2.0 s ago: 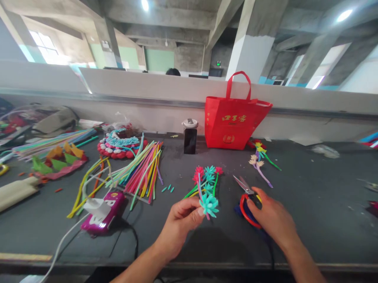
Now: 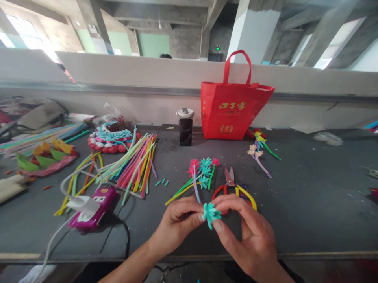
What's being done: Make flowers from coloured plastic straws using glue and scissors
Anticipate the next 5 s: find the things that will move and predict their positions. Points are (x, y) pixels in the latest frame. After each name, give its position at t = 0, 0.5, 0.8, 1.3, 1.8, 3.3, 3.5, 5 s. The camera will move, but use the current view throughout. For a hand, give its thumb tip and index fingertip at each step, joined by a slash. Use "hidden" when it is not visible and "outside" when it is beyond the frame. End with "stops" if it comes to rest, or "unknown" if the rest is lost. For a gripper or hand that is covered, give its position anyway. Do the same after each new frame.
teal flower with purple stem: (210, 215) (211, 216) (210, 209) (209, 208) (205, 201) (206, 200) (207, 200) (185, 190)
left hand: (210, 217)/(216, 220) (210, 218)/(215, 221) (207, 213)/(210, 215) (206, 214)/(209, 215) (202, 206)/(200, 208) (201, 207)/(203, 208) (203, 210)/(205, 210) (186, 189)/(185, 196)
right hand: (218, 219)/(217, 215) (220, 218)/(219, 219) (220, 218)/(221, 200) (216, 214)/(215, 205) (217, 209)/(218, 194) (214, 205)/(213, 209) (216, 205)/(215, 211) unknown

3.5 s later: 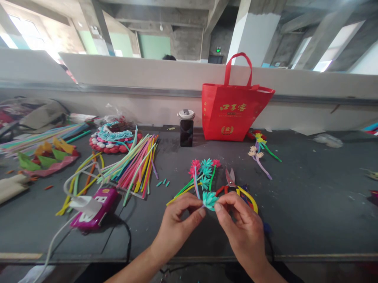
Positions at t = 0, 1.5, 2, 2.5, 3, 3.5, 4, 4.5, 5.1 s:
teal flower with purple stem: (209, 201) (187, 191) (190, 193) (187, 192) (191, 195) (187, 201) (182, 202) (190, 202) (182, 196)
left hand: (205, 211)/(207, 211) (188, 189)/(187, 197) (191, 190)/(187, 200) (186, 188)/(190, 197) (190, 192)/(192, 205) (190, 192)/(196, 200) (185, 191)/(192, 199) (193, 193)/(199, 205) (185, 188)/(189, 195)

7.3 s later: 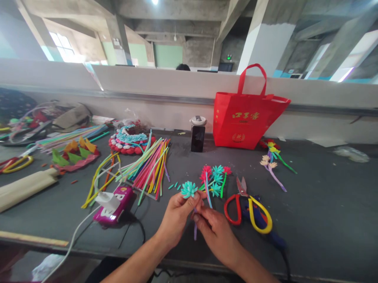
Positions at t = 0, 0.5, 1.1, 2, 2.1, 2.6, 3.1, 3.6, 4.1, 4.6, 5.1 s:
teal flower with purple stem: (191, 200) (185, 198) (178, 191) (181, 181) stops
red flower with pink stem: (204, 178) (204, 178) (204, 178) (195, 189) (194, 189) (190, 186) (192, 194) (196, 190) (225, 187) (235, 182) (235, 182)
red flower with light blue stem: (207, 185) (207, 185) (210, 186) (211, 187) (213, 186) (235, 175) (207, 190) (207, 184) (233, 189) (242, 183) (238, 180)
teal flower with yellow stem: (212, 190) (212, 190) (212, 190) (212, 190) (212, 190) (212, 190) (212, 190) (212, 190) (212, 190) (212, 190) (215, 206)
left hand: (199, 195)/(203, 204) (194, 185)/(193, 199) (183, 183)/(183, 189) (197, 188)/(196, 195) (194, 186)/(195, 194) (194, 182)/(197, 186) (196, 186)/(203, 192) (200, 186)/(201, 188) (208, 186)/(215, 183) (204, 196)/(206, 193) (210, 196)/(207, 200)
right hand: (195, 215)/(190, 219) (207, 203)/(205, 205) (212, 198)/(213, 206) (217, 202)/(214, 206) (220, 201)/(218, 204) (229, 197)/(229, 202) (214, 207)/(215, 215) (206, 208)/(206, 214) (212, 202)/(214, 212) (232, 193)/(235, 202) (218, 198)/(212, 192)

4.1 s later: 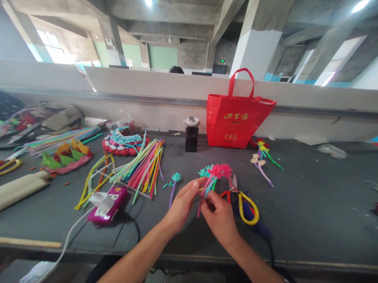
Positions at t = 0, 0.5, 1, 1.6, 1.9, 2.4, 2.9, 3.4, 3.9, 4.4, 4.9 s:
red flower with pink stem: (210, 181) (214, 170) stops
red flower with light blue stem: (214, 180) (226, 177) (221, 174) stops
teal flower with green stem: (195, 187) (195, 187) (200, 183) (198, 184) (198, 179) (190, 178) (211, 182) (204, 187) (195, 185) (202, 187) (200, 187)
teal flower with blue stem: (209, 170) (209, 170) (209, 170) (201, 187) (201, 180) (221, 176) (213, 189) (210, 204) stops
teal flower with yellow stem: (194, 192) (194, 192) (203, 200) (201, 213) stops
teal flower with pale green stem: (208, 178) (208, 178) (206, 182) (206, 199) (204, 205) stops
left hand: (199, 182)/(206, 180) (197, 194)/(199, 191) (203, 194)/(199, 197) (200, 187)/(197, 192) (200, 188)/(198, 192) (195, 183)/(193, 188) (209, 203)/(209, 211) (202, 190)/(203, 188) (198, 187)/(197, 189) (205, 192)/(204, 195) (202, 191)/(202, 197)
right hand: (203, 198)/(205, 207) (223, 189)/(226, 197) (210, 195)/(205, 189) (206, 192)/(202, 193) (199, 188)/(199, 197) (215, 180)/(212, 189) (215, 182)/(210, 181) (202, 190)/(198, 194) (207, 191)/(203, 193) (210, 188)/(209, 190) (207, 191)/(205, 196)

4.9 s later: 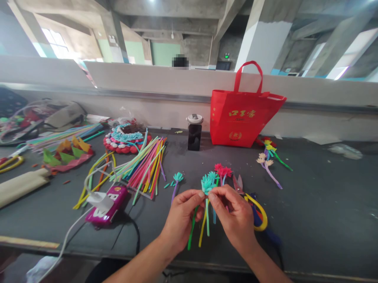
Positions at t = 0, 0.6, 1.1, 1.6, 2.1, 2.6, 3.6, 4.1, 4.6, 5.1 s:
teal flower with green stem: (205, 192) (205, 191) (206, 190) (207, 191) (210, 193) (213, 196) (214, 196) (215, 197) (212, 194) (215, 198)
left hand: (206, 194)/(206, 200) (206, 193)/(206, 200) (208, 196)/(208, 203) (210, 198)/(210, 204) (210, 200)/(211, 203) (212, 202)/(214, 205) (211, 202)/(214, 205) (213, 204)/(216, 209) (209, 199)/(208, 205) (212, 202)/(211, 210)
right hand: (212, 194)/(209, 200) (214, 194)/(209, 198) (214, 194)/(211, 198) (213, 194)/(211, 197) (225, 192)/(222, 189) (226, 194)/(222, 194) (231, 191)/(224, 193) (227, 192)/(224, 200) (232, 191)/(225, 192) (226, 193)/(222, 199)

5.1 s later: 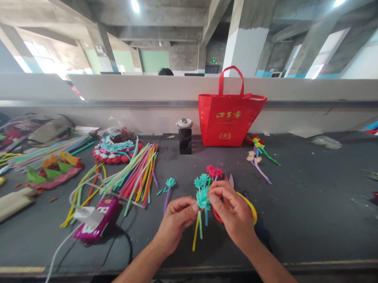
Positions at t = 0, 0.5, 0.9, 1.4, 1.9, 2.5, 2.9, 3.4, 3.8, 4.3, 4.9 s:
teal flower with green stem: (203, 201) (201, 199) (202, 199) (203, 201) (201, 199) (202, 199) (203, 199) (197, 194) (200, 198) stops
left hand: (200, 206)/(200, 214) (197, 203)/(198, 209) (198, 203)/(199, 211) (201, 205)/(201, 211) (200, 202)/(201, 210) (200, 201)/(199, 208) (201, 202)/(199, 208) (196, 198)/(197, 205) (198, 200)/(197, 209) (200, 201)/(197, 211) (202, 203)/(200, 209)
right hand: (212, 195)/(209, 201) (213, 193)/(207, 195) (214, 193)/(209, 194) (212, 193)/(209, 200) (211, 196)/(208, 197) (212, 194)/(210, 199) (212, 194)/(210, 200) (215, 194)/(211, 192) (209, 197)/(207, 197) (210, 195)/(208, 202) (211, 195)/(209, 201)

